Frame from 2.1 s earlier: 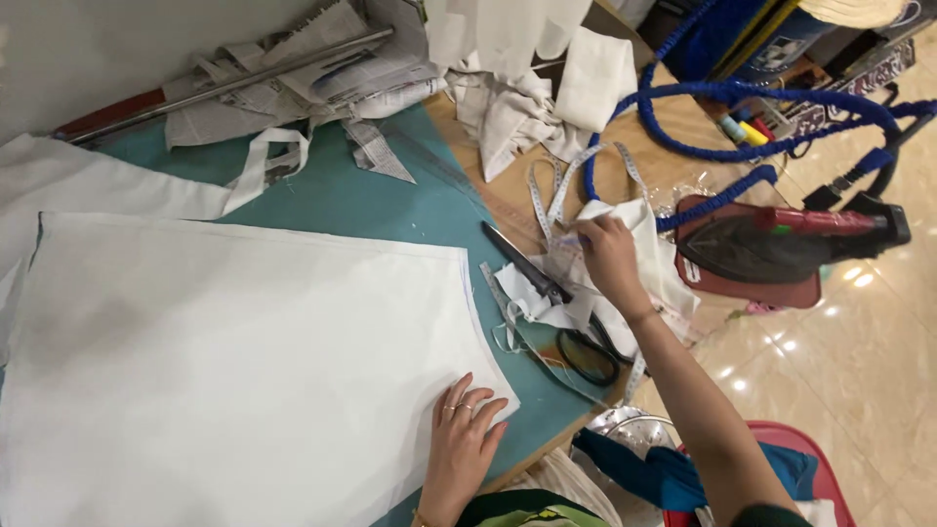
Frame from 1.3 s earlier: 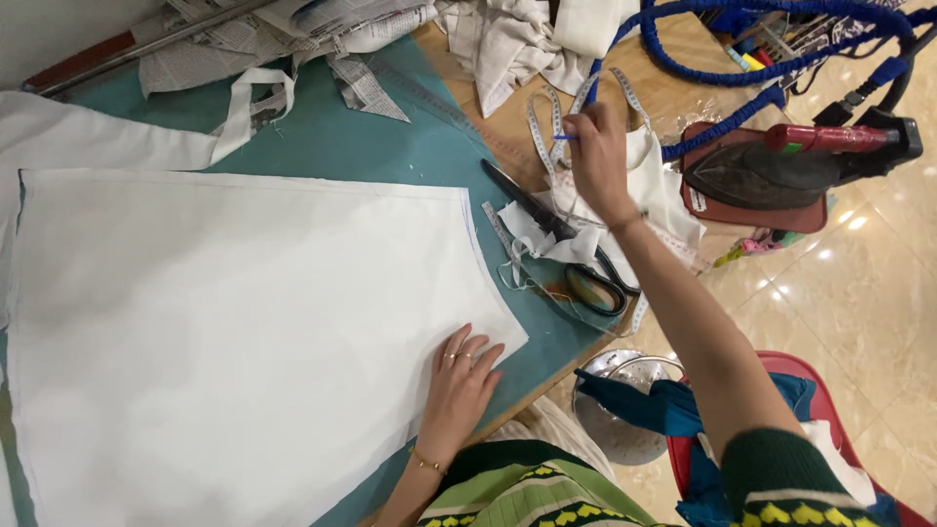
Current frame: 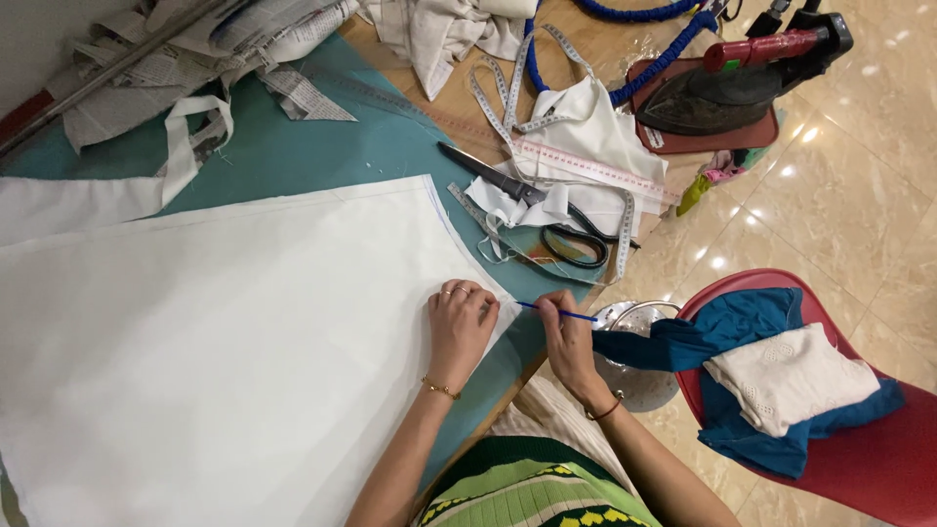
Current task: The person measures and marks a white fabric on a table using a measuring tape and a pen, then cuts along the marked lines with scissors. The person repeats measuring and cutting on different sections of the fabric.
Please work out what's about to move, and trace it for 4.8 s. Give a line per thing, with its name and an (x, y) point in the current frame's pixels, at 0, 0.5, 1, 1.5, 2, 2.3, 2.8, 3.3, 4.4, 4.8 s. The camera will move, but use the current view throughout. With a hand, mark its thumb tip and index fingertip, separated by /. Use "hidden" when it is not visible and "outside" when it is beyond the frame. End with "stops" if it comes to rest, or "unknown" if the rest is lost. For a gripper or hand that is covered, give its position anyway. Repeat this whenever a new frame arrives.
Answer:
blue pen: (556, 310) (554, 157) (577, 169) (649, 187) (513, 275) (549, 274) (512, 270) (526, 313) (540, 313) (540, 315)
white measuring tape: (521, 152) (532, 145) (546, 164) (602, 214) (612, 212) (604, 209) (593, 202) (594, 208) (600, 203) (600, 204)
left hand: (495, 305)/(490, 307) (492, 309)/(487, 306) (521, 277)/(505, 245) (498, 273)/(498, 274) (500, 278)/(499, 279) (424, 256)/(420, 257) (447, 262)/(442, 264) (448, 258)/(440, 258) (484, 297)/(486, 294) (489, 302)/(491, 296)
right hand: (544, 301)/(543, 305) (551, 166)/(551, 155) (554, 187)/(559, 182) (630, 191)/(628, 181) (516, 283)/(503, 254) (559, 280)/(543, 254) (501, 285)/(502, 251) (520, 317)/(518, 299) (518, 319)/(522, 307) (520, 322)/(523, 312)

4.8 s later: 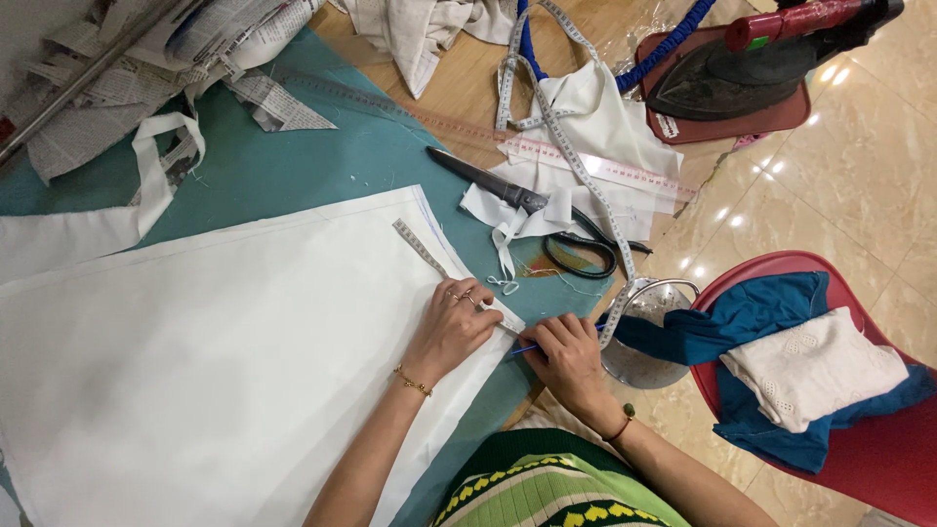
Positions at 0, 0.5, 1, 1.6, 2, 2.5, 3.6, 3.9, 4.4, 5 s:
blue pen: (548, 341) (549, 340) (549, 337) (540, 334) (538, 336) (539, 336) (540, 337) (540, 338) (538, 339) (490, 211)
white measuring tape: (611, 220) (610, 224) (611, 222) (611, 223) (611, 222) (613, 223) (613, 221) (612, 221) (610, 218) (597, 201)
left hand: (493, 326)/(495, 320) (496, 326)/(494, 324) (498, 326)/(496, 323) (471, 304)/(475, 299) (461, 294)/(468, 286) (466, 280)/(464, 279) (439, 248)/(418, 221) (432, 238)/(411, 214) stops
right hand: (526, 348)/(529, 338) (526, 350)/(527, 332) (523, 346)/(524, 333) (518, 344)/(519, 331) (520, 345)/(520, 333) (521, 345)/(522, 334) (522, 346)/(522, 336) (521, 347)/(522, 336) (522, 349)/(521, 334) (483, 201)/(462, 207)

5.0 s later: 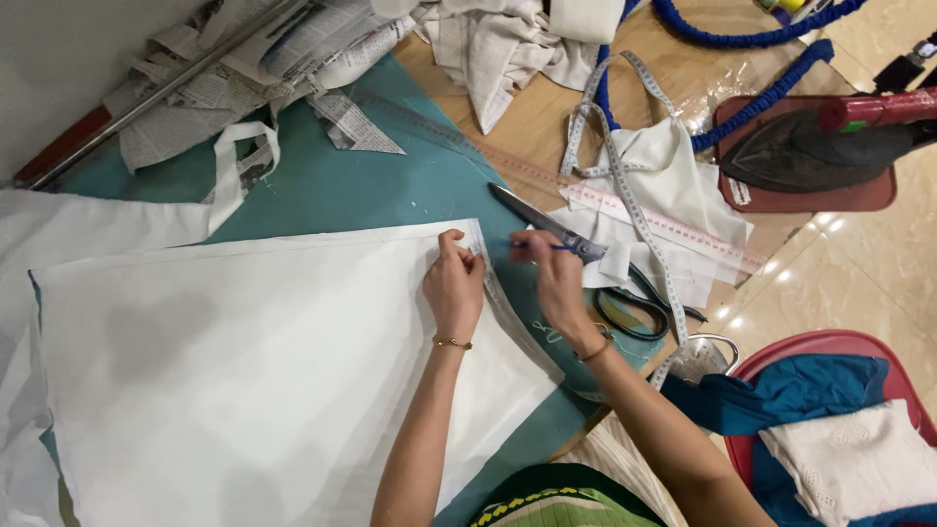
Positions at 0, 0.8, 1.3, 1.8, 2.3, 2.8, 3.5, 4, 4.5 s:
blue pen: (545, 246) (536, 253) (597, 388) (591, 391) (592, 388) (591, 387) (591, 380) (583, 381) (583, 381)
white measuring tape: (653, 249) (647, 245) (663, 273) (670, 275) (668, 270) (667, 272) (671, 275) stops
left hand: (479, 258)/(462, 238) (477, 258)/(463, 240) (479, 257)/(463, 238) (504, 283)/(491, 265) (536, 362)/(540, 359) (540, 366)/(542, 361) (546, 366)/(544, 360) (503, 325)/(509, 326) (487, 300)/(499, 299)
right hand: (539, 236)/(516, 238) (534, 245)/(526, 251) (575, 382)/(578, 366) (564, 386)/(568, 376) stops

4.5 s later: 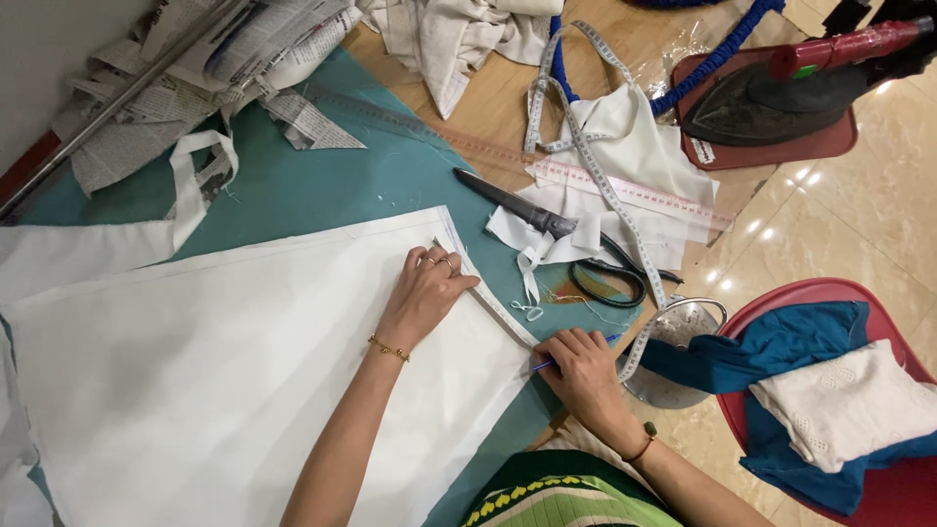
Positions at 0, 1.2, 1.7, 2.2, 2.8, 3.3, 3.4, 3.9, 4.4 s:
blue pen: (562, 357) (564, 361) (564, 359) (565, 361) (633, 254) (575, 173) (582, 167) (576, 165) (549, 250)
white measuring tape: (640, 246) (638, 244) (638, 243) (642, 242) (605, 190) (572, 174) stops
clear ruler with red markings: (517, 160) (517, 160) (517, 160) (517, 160) (517, 160) (518, 160) (516, 162) (489, 161) (373, 269)
left hand: (462, 286)/(473, 284) (470, 270)/(463, 259) (473, 270)/(460, 256) (475, 271)/(460, 254) (471, 278)/(453, 254) (480, 324)/(471, 313) (481, 326)/(472, 317) (458, 282)/(439, 266) (329, 280)/(334, 273)
right hand: (542, 362)/(544, 352) (542, 366)/(543, 354) (543, 365)/(543, 354) (543, 367)/(544, 355) (615, 255)/(622, 246) (549, 191)/(551, 162) (553, 186)/(557, 160) (543, 173)/(546, 165) (522, 255)/(521, 211)

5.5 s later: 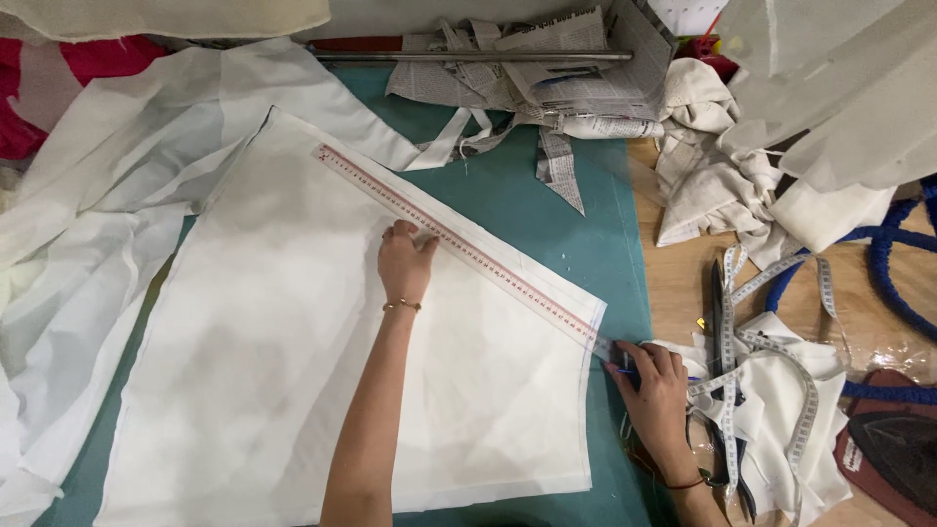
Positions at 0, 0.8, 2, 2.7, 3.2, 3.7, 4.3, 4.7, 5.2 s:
blue pen: (647, 375) (653, 375) (443, 198) (389, 168) (489, 228) (573, 288) (672, 359) (667, 303) (662, 235)
clear ruler with red markings: (483, 263) (484, 259) (470, 249) (435, 237) (488, 263) (483, 260) (480, 259) (545, 258) (544, 189)
left hand: (437, 239)/(414, 230) (464, 249)/(413, 212) (472, 257)/(410, 211) (471, 264)/(413, 214) (478, 259)/(410, 206) (546, 307)/(489, 246) (547, 315)/(500, 265) (577, 374)/(563, 370) (597, 344)/(584, 341)
right hand: (611, 368)/(623, 343) (617, 361)/(628, 337) (448, 188)/(439, 188) (385, 162)/(378, 158) (484, 221)/(481, 220) (581, 293)/(573, 286) (632, 358)/(626, 339) (615, 310)/(626, 309) (601, 244)/(615, 220)

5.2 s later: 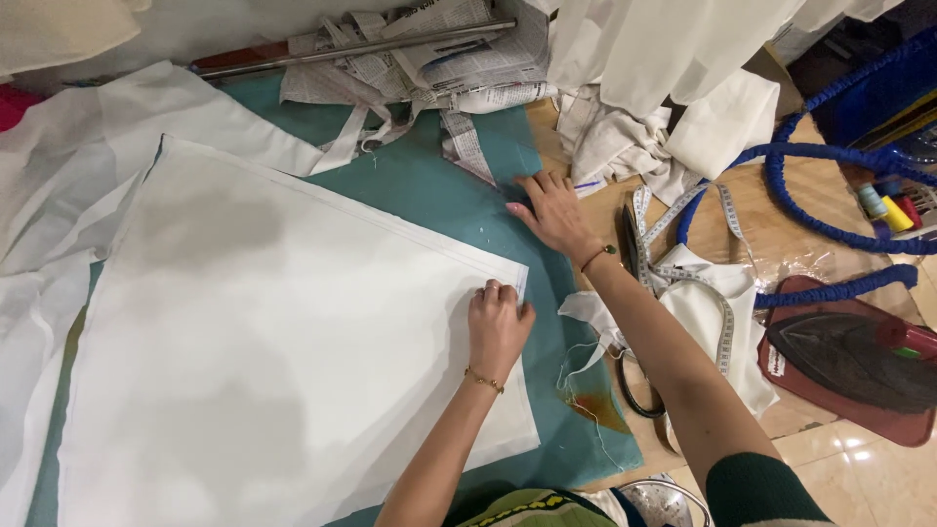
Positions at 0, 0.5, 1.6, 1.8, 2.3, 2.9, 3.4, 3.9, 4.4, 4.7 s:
white measuring tape: (671, 274) (671, 274) (671, 274) (671, 274) (671, 274) (674, 285) (685, 304) (683, 294) (681, 304) (681, 304)
clear ruler with red markings: (454, 164) (478, 169) stops
large black scissors: (640, 300) (640, 300) (690, 341) (729, 359) (761, 340) (642, 307) (512, 288) (544, 306) (448, 347) (421, 360)
left hand: (523, 303)/(511, 302) (518, 293)/(517, 296) (512, 297)/(512, 297) (514, 298)/(514, 297) (526, 300)/(525, 299) (649, 292)/(653, 282) (513, 289)/(525, 272) (531, 312)/(542, 291) (416, 356)/(433, 333) (392, 381)/(410, 357)
right hand: (509, 208)/(519, 182) (605, 313)/(618, 279) (693, 407)/(739, 374) (751, 431)/(798, 381) (848, 421)/(862, 356) (711, 367)/(720, 329) (785, 379)/(782, 360) (684, 351)/(688, 285) (815, 295)/(801, 307) (787, 310)/(818, 294)

